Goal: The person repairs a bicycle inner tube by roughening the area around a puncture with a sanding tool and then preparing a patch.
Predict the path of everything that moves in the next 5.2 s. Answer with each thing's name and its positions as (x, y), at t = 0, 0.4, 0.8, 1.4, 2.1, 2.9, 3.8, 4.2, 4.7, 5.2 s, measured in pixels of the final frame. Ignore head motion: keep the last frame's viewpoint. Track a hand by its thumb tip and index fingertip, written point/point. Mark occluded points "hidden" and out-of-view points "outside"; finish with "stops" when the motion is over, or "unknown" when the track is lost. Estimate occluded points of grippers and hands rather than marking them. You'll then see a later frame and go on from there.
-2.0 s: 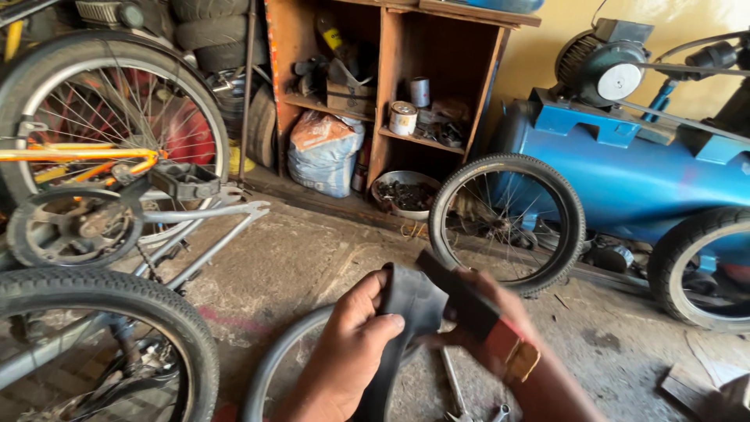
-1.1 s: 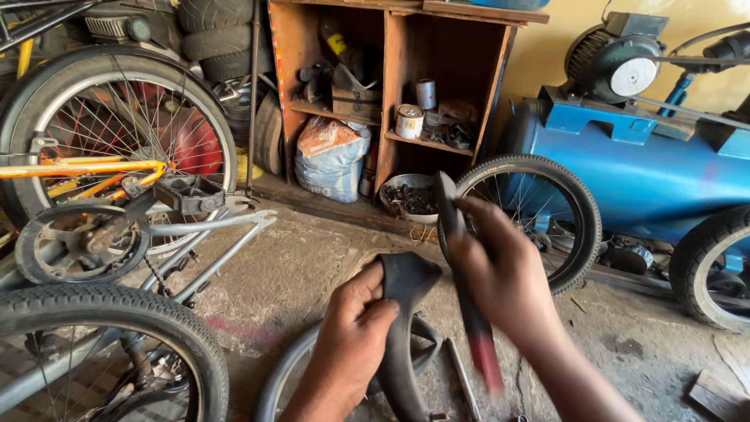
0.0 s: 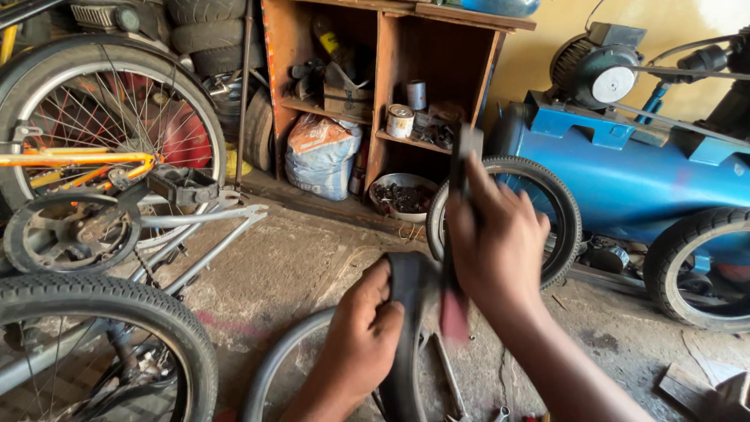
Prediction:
black rubber inner tube: (407, 291) (412, 302) (426, 310) (430, 308) (387, 276) (395, 286) (409, 304) (430, 314) (436, 316) (417, 295)
black and red sanding stick: (458, 232) (442, 223) (445, 276) (477, 263) (486, 262) (434, 295) (506, 235) (468, 264) (489, 281) (491, 261)
left hand: (398, 312)/(417, 284) (410, 323)/(413, 275) (424, 335)/(421, 278) (427, 354)/(424, 280) (401, 290)/(399, 271) (402, 311)/(410, 287) (419, 323)/(428, 296) (443, 348)/(448, 321) (436, 334)/(449, 298) (420, 320)/(432, 296)
right hand: (458, 210)/(458, 172) (440, 182)/(450, 141) (450, 234)/(451, 197) (489, 234)/(470, 231) (486, 220)/(484, 214) (437, 295)/(435, 260) (512, 220)/(522, 189) (473, 223)/(473, 196) (490, 235)/(465, 236) (490, 222)/(487, 194)

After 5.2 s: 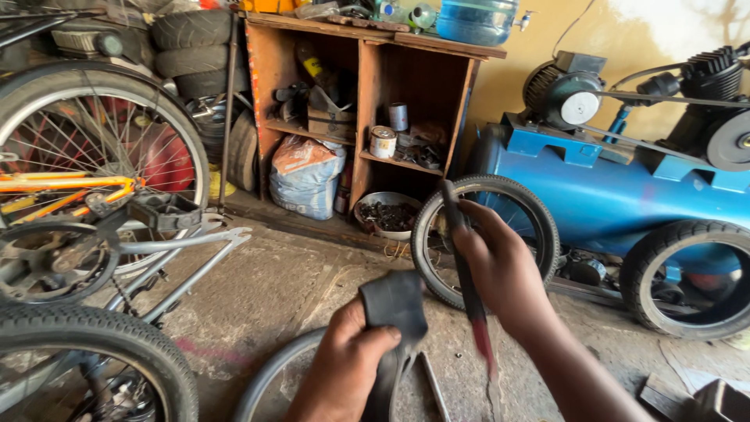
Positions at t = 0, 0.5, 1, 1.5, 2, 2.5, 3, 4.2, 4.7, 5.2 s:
black rubber inner tube: (396, 312) (403, 318) (421, 327) (396, 308) (376, 336) (412, 341) (396, 354) (418, 336) (425, 351) (402, 368)
black and red sanding stick: (466, 275) (447, 236) (465, 239) (411, 259) (341, 267) (386, 271) (365, 265) (405, 259) (408, 270) (387, 281)
metal socket wrench: hidden outside outside outside outside (464, 419) (448, 411) hidden hidden hidden
left hand: (398, 337)/(410, 312) (397, 340)/(408, 305) (414, 360)/(424, 309) (402, 336)/(397, 320) (386, 314)/(392, 291) (426, 316)/(427, 294) (411, 308)/(409, 297) (438, 307)/(436, 289) (446, 324)/(450, 307) (423, 337)/(430, 308)
right hand: (464, 239)/(461, 210) (444, 214)/(455, 171) (465, 206)/(478, 166) (409, 228)/(412, 197) outside outside/(513, 421) (460, 418)/(461, 401) (587, 312)/(579, 326) unknown

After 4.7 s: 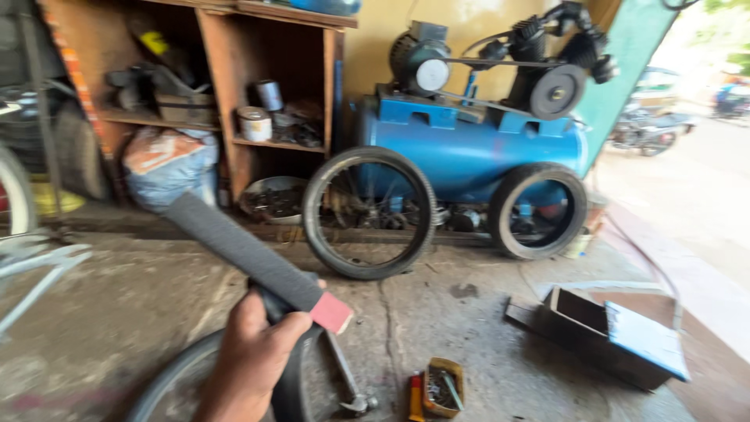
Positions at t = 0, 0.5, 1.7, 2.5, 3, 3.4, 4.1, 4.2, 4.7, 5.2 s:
black rubber inner tube: (289, 340) (263, 367) (170, 341) (212, 321) (233, 330) (257, 330) (235, 321) (236, 323) (231, 311) (220, 321)
black and red sanding stick: (258, 261) (232, 280) (205, 340) (239, 265) (280, 241) (273, 244) (337, 272) (353, 335) hidden hidden
left hand: (306, 307)/(311, 289) (281, 328)/(287, 296) (184, 350)/(192, 316) (208, 351)/(208, 315) (228, 365)/(241, 311) (256, 362)/(244, 308) (234, 355)/(245, 296) (234, 352)/(246, 299) (231, 328)/(239, 290) (175, 288)/(211, 305)

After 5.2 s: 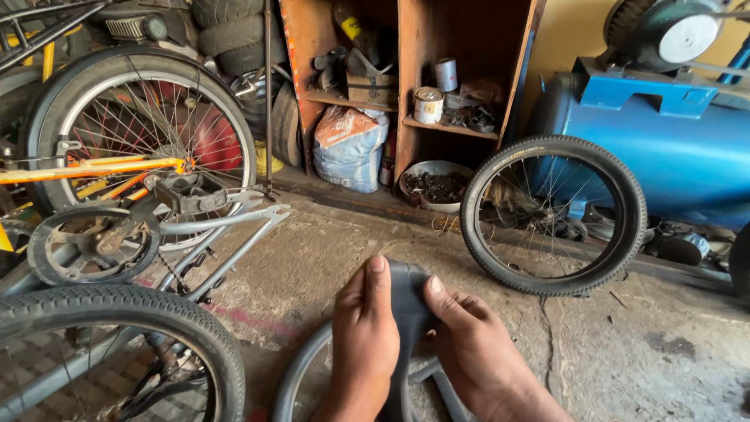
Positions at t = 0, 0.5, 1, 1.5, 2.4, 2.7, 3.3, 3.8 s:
black rubber inner tube: (408, 305) (412, 304) (416, 308) (417, 310) (421, 297) (418, 308) (421, 314) (422, 303)
left hand: (377, 261)/(402, 287) (380, 258)/(397, 297) (388, 257)/(404, 297) (389, 259)/(400, 301) (410, 293)/(411, 278) (408, 261)/(409, 285) (406, 254)/(405, 288) (395, 267)/(412, 295)
right hand: (436, 278)/(407, 296) (440, 279)/(403, 286) (447, 284)/(412, 285) (446, 287)/(411, 287) (450, 271)/(433, 276) (434, 283)/(414, 288) (452, 283)/(407, 291) (480, 260)/(438, 277)

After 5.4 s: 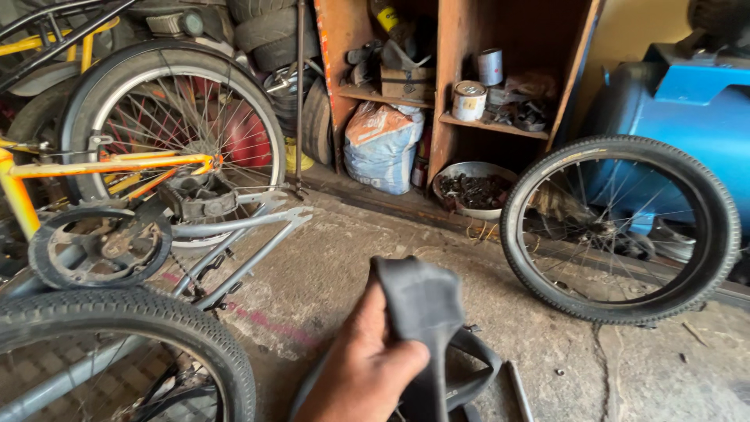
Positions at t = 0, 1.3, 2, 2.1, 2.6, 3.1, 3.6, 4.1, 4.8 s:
black rubber inner tube: (422, 307) (422, 337) (409, 329) (411, 328) (410, 319) (421, 335) (471, 367) (476, 382) (461, 379)
black and red sanding stick: hidden (424, 250) (449, 388) (437, 358) (442, 358) (444, 332) (501, 365) (519, 314) (585, 348)
left hand: (414, 351)/(430, 277) (406, 362)/(425, 311) (398, 350)/(424, 322) (404, 353)/(431, 325) (422, 369)/(448, 343) (444, 388)/(463, 353) (469, 416)/(484, 345) (468, 421)/(500, 380) (446, 411)/(474, 356)
right hand: (490, 408)/(498, 412) (462, 225)/(478, 170) outside/(471, 335) (446, 369)/(467, 291) (455, 341)/(480, 270) (463, 305)/(487, 243) (519, 331)/(536, 274) (528, 281)/(539, 251) (586, 296)/(609, 220)

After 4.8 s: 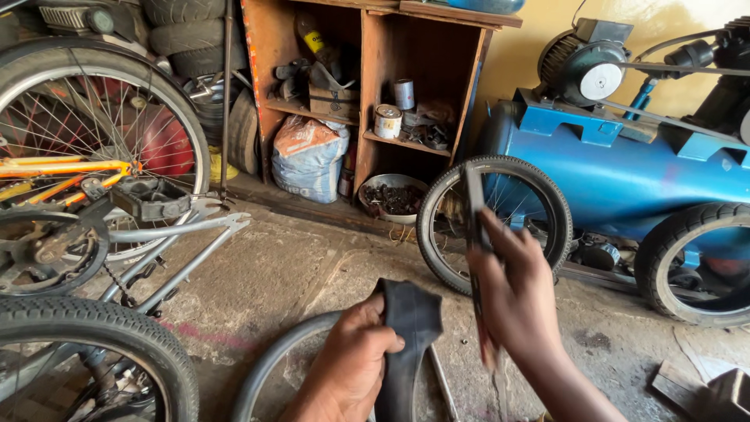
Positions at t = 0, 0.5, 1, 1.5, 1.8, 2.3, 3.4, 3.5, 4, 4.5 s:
black rubber inner tube: (409, 320) (426, 328) (404, 303) (410, 305) (419, 304) (403, 296) (452, 314) (455, 315) (432, 305) (386, 291)
black and red sanding stick: (477, 264) (461, 245) (462, 321) (459, 319) (477, 228) (467, 248) (443, 410) stops
small yellowish patch piece: hidden hidden hidden hidden hidden hidden outside outside (511, 399) (475, 232)
left hand: (402, 341)/(416, 304) (409, 351)/(421, 333) (406, 332)/(417, 311) (404, 339)/(420, 314) (417, 338)/(433, 319) (394, 329)/(413, 295) (422, 264)/(453, 278) (425, 265)/(455, 277) (394, 262)/(428, 272) (341, 248)/(376, 247)
right hand: (477, 251)/(486, 209) (465, 223)/(440, 203) (464, 346)/(470, 295) (460, 339)/(460, 292) (478, 223)/(479, 200) (467, 235)/(471, 215) outside outside (515, 394)/(516, 394) (480, 237)/(471, 234)

